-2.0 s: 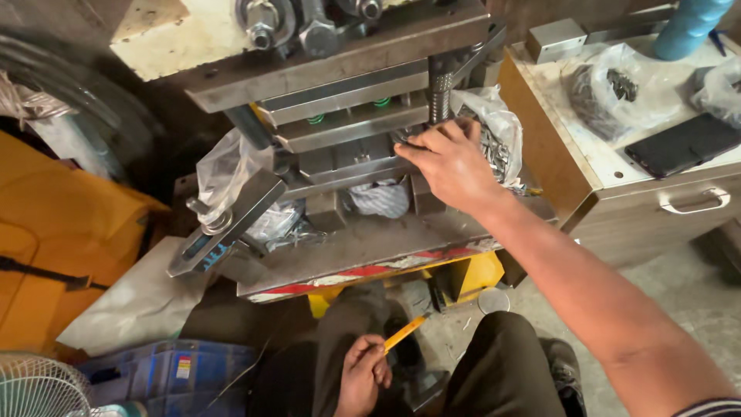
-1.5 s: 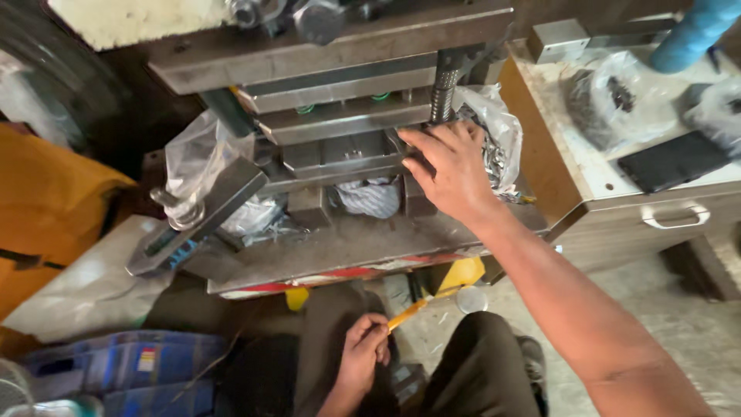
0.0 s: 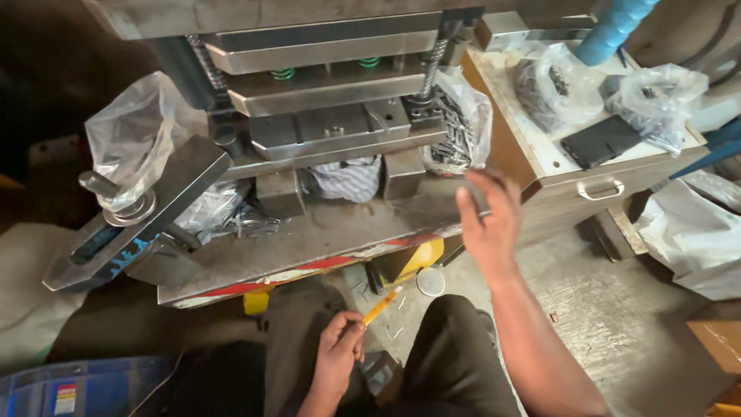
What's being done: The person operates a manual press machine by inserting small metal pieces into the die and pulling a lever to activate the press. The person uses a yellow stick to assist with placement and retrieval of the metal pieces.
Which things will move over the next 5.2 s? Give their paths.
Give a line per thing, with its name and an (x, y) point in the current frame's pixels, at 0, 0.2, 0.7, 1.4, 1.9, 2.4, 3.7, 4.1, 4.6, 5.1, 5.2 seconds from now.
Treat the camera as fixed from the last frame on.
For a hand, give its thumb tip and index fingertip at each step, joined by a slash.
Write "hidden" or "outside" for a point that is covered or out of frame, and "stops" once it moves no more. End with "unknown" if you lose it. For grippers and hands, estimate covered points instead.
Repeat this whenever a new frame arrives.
right hand: (467, 190)/(475, 174) (434, 184)/(439, 166) (394, 126)/(391, 117) (358, 151)/(373, 94) (360, 139)/(375, 83) (342, 129)/(369, 84) (349, 153)/(363, 79) (432, 173)/(437, 154) (395, 232)/(407, 208) (381, 249)/(386, 237) (394, 236)/(398, 226)

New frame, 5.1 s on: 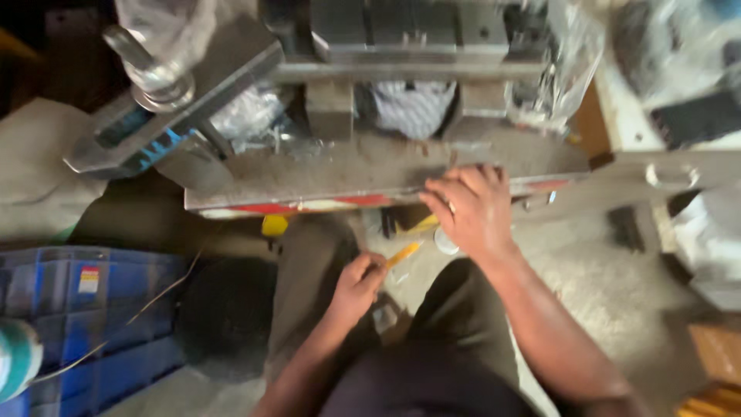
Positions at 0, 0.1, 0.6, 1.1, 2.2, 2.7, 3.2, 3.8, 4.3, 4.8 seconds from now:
yellow stick: (402, 255) (402, 254) (401, 255) (398, 259) (399, 260) (399, 260) (400, 260) (398, 262) (398, 261) (391, 267)
thin metal strip: hidden (446, 169) (479, 68) hidden hidden hidden hidden hidden hidden hidden
right hand: (426, 196)/(436, 184) (444, 184)/(452, 174) (478, 121)/(490, 84) (406, 47)/outside (424, 40)/outside (420, 41)/outside (429, 51)/outside (431, 56)/outside (427, 66)/outside (425, 144)/(442, 107)

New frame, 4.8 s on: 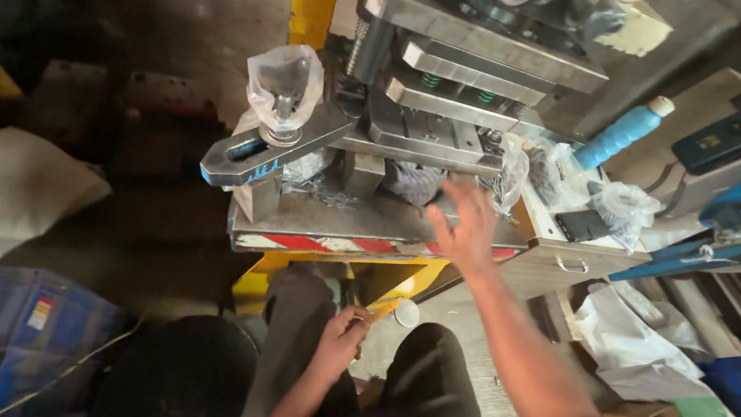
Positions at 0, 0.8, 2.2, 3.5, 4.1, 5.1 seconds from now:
yellow stick: (383, 310) (379, 316) (398, 187) (324, 311) (323, 303) (400, 130)
left hand: (375, 314)/(376, 316) (369, 321)/(370, 319) (368, 215)/(372, 212) (297, 318)/(304, 309) (299, 309)/(307, 299) (379, 132)/(382, 129)
right hand: (428, 205)/(443, 182) (430, 217)/(429, 226) (420, 242)/(429, 244) (436, 170)/(457, 131) (527, 187)/(537, 184) (456, 224)/(463, 210)

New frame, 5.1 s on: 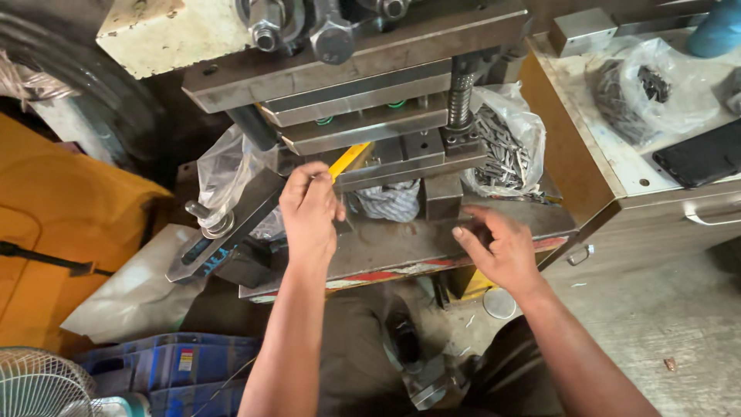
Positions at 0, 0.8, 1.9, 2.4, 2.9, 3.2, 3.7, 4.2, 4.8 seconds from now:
yellow stick: (347, 160) (375, 193) (368, 327) (367, 327) (368, 326) (367, 327) (366, 327) (364, 327) (360, 327)
left hand: (325, 173)/(326, 169) (346, 224)/(347, 225) (349, 347)/(352, 343) (347, 346)/(350, 341) (350, 347)/(354, 343) (350, 347)/(353, 345) (348, 348)/(352, 344) (343, 346)/(347, 342) (337, 352)/(337, 347)
right hand: (457, 231)/(467, 210) (459, 230)/(467, 216) (425, 159)/(422, 157) (420, 174)/(427, 142) (399, 158)/(410, 116) (396, 150)/(416, 111) (386, 136)/(415, 99) (384, 150)/(405, 107) (452, 230)/(456, 214)

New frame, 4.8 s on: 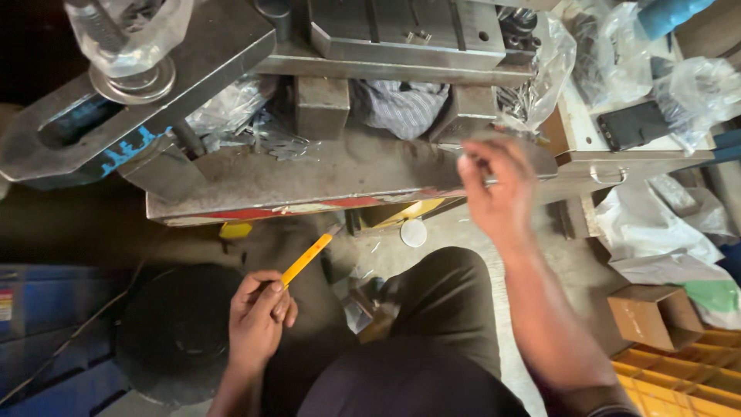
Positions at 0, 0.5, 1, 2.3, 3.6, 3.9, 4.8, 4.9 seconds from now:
yellow stick: (306, 258) (305, 256) (309, 256) (312, 257) (310, 257) (369, 175) (404, 8) (405, 10)
thin metal strip: (448, 147) (448, 147) (461, 160) hidden hidden hidden hidden hidden
left hand: (276, 287)/(277, 281) (277, 284)/(279, 278) (281, 279)/(285, 273) (290, 279)/(294, 275) (289, 281)/(294, 276) (322, 234)/(327, 227) (384, 21)/(391, 20) (385, 21)/(392, 20)
right hand: (462, 157)/(470, 139) (430, 193)/(454, 159) (461, 173)/(471, 165) (412, 29)/outside (417, 35)/outside (402, 55)/outside (399, 53)/outside (403, 53)/outside

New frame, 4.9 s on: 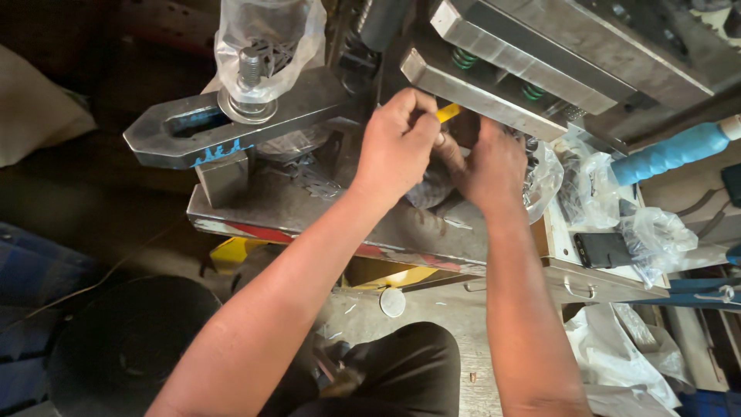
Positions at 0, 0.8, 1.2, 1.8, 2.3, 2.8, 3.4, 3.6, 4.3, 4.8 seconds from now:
yellow stick: (446, 114) (301, 290) (302, 286) (300, 285) (375, 116) (379, 103) (364, 104) (369, 114) (394, 107) (395, 116)
left hand: (429, 117)/(434, 117) (274, 309)/(279, 304) (277, 305)/(282, 303) (271, 303)/(276, 299) (335, 139)/(342, 137) (353, 109)/(358, 103) (337, 123)/(340, 118) (335, 139)/(337, 133) (363, 111)/(366, 105) (371, 137)/(371, 136)
right hand: (432, 141)/(480, 104) (447, 145)/(493, 95) (451, 139)/(494, 101) (417, 168)/(463, 101) (390, 150)/(418, 87) (388, 149)/(418, 77) (389, 146)/(414, 75) (391, 146)/(410, 84) (390, 145)/(422, 84) (391, 146)/(418, 87)

